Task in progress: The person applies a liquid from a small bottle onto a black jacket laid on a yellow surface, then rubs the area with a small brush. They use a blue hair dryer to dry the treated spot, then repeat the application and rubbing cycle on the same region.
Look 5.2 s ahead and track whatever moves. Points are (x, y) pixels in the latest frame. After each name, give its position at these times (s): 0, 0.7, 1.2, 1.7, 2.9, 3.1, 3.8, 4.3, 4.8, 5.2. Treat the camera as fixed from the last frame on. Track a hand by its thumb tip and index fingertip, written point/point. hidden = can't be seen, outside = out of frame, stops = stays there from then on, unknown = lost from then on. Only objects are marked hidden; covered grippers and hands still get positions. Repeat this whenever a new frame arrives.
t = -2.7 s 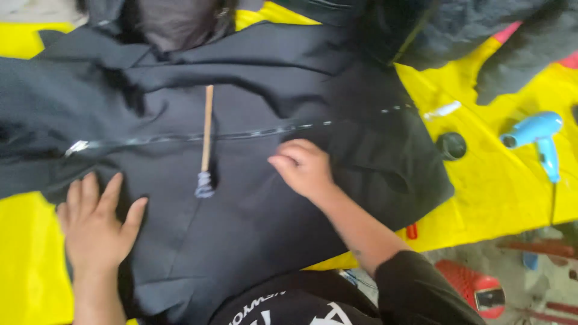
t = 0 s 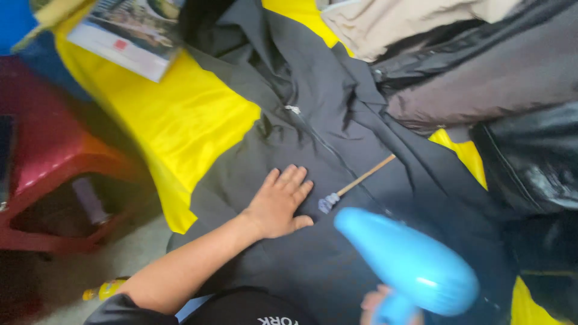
blue hair dryer: (414, 266) (329, 234) (312, 253) (333, 258) (339, 252) (345, 244) (394, 241) (390, 257) (384, 257) (350, 250)
left hand: (311, 218)/(309, 180) (303, 240)/(303, 203) (302, 242)/(306, 201) (300, 238)/(310, 206) (278, 171)/(275, 143) (277, 171)/(274, 144) (307, 224)/(308, 193) (281, 172)/(265, 138) (307, 226)/(307, 191) (288, 195)/(279, 152)
right hand: (372, 284)/(360, 302) (311, 291)/(312, 281) (310, 299)/(303, 293) (331, 310)/(325, 293) (327, 306)/(323, 287) (330, 289)/(335, 272) (347, 293)/(350, 275) (339, 303)/(339, 287) (336, 300)/(334, 281) (329, 299)/(323, 287)

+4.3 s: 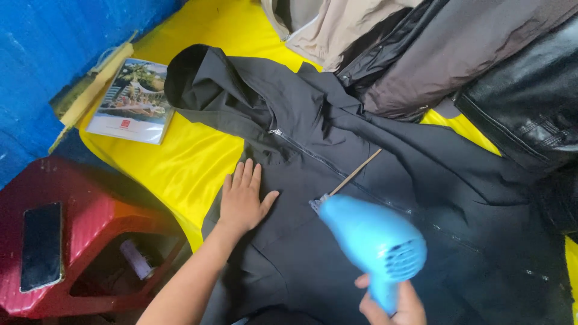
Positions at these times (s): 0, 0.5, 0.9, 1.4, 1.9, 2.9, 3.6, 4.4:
blue hair dryer: (377, 242) (367, 238) (350, 243) (326, 242) (327, 251) (327, 271) (328, 259) (317, 238)
left hand: (281, 190)/(261, 163) (316, 234)/(310, 201) (292, 209)/(276, 172) (292, 244)/(290, 207) (270, 212)/(253, 178) (301, 233)/(306, 199) (303, 248)/(307, 216) (304, 258)/(306, 233)
right hand: (362, 302)/(359, 286) (355, 299)/(350, 280) (349, 299)/(343, 289) (330, 297)/(322, 281) (327, 304)/(324, 284) (338, 322)/(341, 299) (327, 312)/(339, 283) (316, 292)/(331, 271)

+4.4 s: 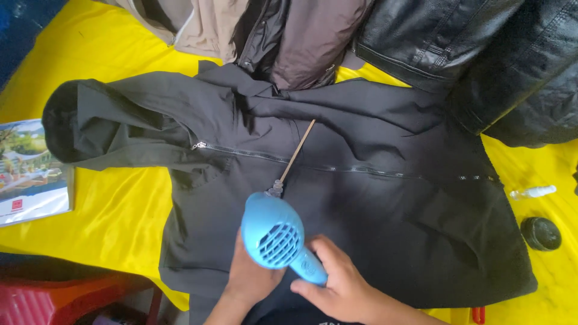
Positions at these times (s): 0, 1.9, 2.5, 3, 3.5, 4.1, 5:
blue hair dryer: (275, 235) outside hidden hidden hidden hidden hidden
wooden stick brush with cloth tip: (293, 159) (293, 159) (293, 159) (293, 159) (304, 164) (303, 177) (296, 196)
left hand: (277, 254)/(270, 230) (279, 231)/(266, 199) (284, 234)/(269, 205) (281, 237)/(266, 207) (274, 239)/(262, 216) stops
right hand: (292, 285)/(299, 259) outside unknown

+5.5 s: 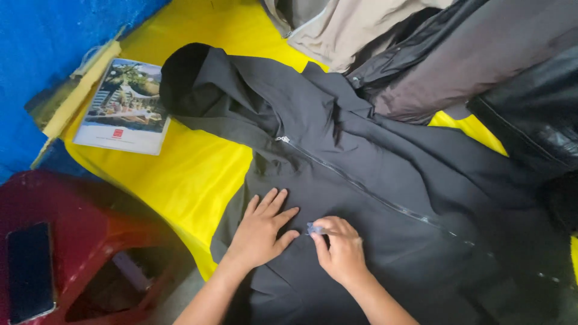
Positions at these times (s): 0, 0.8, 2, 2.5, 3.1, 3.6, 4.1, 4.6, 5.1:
wooden stick brush with cloth tip: (333, 233) (388, 195) (355, 232) (382, 215) (377, 222) (410, 221) stops
small white spray bottle: outside outside outside outside outside outside outside outside (384, 276)
left hand: (297, 232)/(298, 211) (307, 239)/(300, 210) (305, 237)/(299, 208) (307, 239)/(299, 208) (284, 225)/(265, 195) (275, 231)/(261, 196) unknown
right hand: (315, 231)/(316, 225) (351, 204)/(358, 206) (325, 229)/(325, 226) (342, 217)/(347, 212) (333, 222)/(337, 216) (395, 230)/(394, 243) outside outside (411, 286)/(396, 249)

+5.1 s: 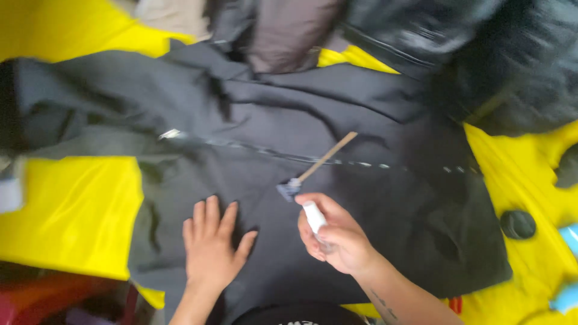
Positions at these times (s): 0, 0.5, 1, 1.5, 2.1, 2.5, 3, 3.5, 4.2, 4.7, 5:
wooden stick brush with cloth tip: (317, 166) (317, 166) (317, 166) (317, 166) (317, 166) (317, 166) (317, 166) (317, 166) (317, 166) (309, 162) (302, 165)
small white spray bottle: (319, 226) (345, 197) (324, 194) (309, 168) (280, 215) (270, 224) (354, 189) (504, 169) (496, 173) stops
left hand: (253, 235)/(233, 205) (253, 241)/(239, 211) (252, 243)/(244, 220) (254, 242)/(245, 220) (253, 246)/(243, 220) (252, 248)/(244, 222) (254, 246)/(244, 223) (244, 242)/(234, 219) (255, 242)/(244, 220) (244, 248)/(230, 224) (179, 247)/(160, 228)
right hand: (318, 231)/(299, 202) (314, 208)/(318, 186) (296, 201)/(299, 181) (289, 176)/(291, 159) (250, 232)/(250, 214) (235, 243)/(233, 223) (351, 190)/(356, 178) (506, 166)/(520, 167) (326, 198)/(328, 185) (296, 187)/(303, 192) (289, 194)/(300, 187)

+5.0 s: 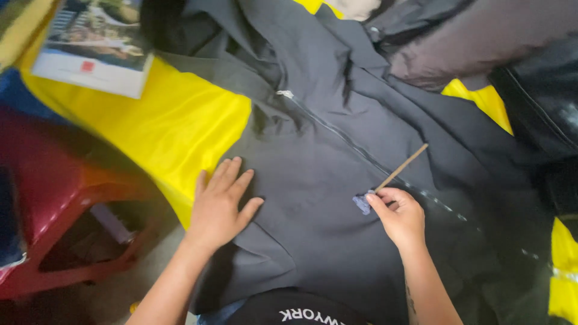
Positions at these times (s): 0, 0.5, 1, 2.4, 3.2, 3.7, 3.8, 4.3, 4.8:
wooden stick brush with cloth tip: (392, 177) (390, 175) (354, 169) (359, 174) (334, 155) (332, 168) (355, 150) (369, 155) (381, 164)
left hand: (261, 198)/(251, 173) (300, 196)/(294, 166) stops
right hand: (367, 197)/(377, 195) (354, 202)/(361, 195) (325, 183)/(332, 186) (316, 177)/(324, 173) (313, 167)/(323, 165) (314, 177)/(318, 173) (335, 163)/(339, 162) (342, 165)/(346, 169) (351, 166)/(357, 169)

